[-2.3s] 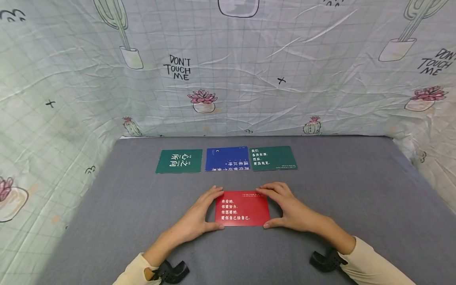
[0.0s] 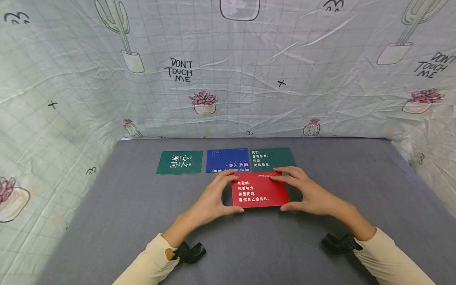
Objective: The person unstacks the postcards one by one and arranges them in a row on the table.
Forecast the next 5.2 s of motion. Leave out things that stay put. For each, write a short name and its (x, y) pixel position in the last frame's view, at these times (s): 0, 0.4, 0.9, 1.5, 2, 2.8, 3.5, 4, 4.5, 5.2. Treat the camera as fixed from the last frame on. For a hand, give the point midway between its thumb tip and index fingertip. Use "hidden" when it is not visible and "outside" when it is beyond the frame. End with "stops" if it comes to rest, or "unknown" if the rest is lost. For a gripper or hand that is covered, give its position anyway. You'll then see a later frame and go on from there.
red postcard with white text: (260, 189) (273, 185) (285, 178) (296, 170) (303, 165) (312, 163) (318, 160) stops
left hand: (240, 194) (252, 189) (264, 181) (276, 172) (284, 167) (292, 166) (300, 162) stops
right hand: (275, 194) (288, 189) (300, 182) (311, 173) (316, 170) (325, 168) (331, 165) stops

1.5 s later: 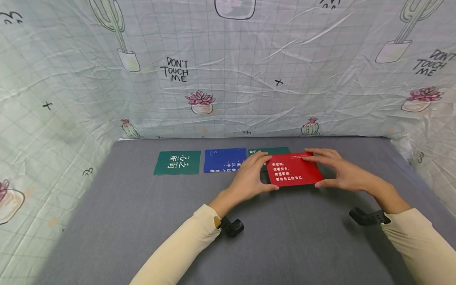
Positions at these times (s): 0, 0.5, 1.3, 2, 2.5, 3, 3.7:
red postcard with white text: (294, 169) (301, 164) (311, 163) (316, 160) stops
left hand: (274, 172) (281, 166) (290, 165) (298, 162) stops
right hand: (309, 173) (314, 169) (323, 168) (329, 164) stops

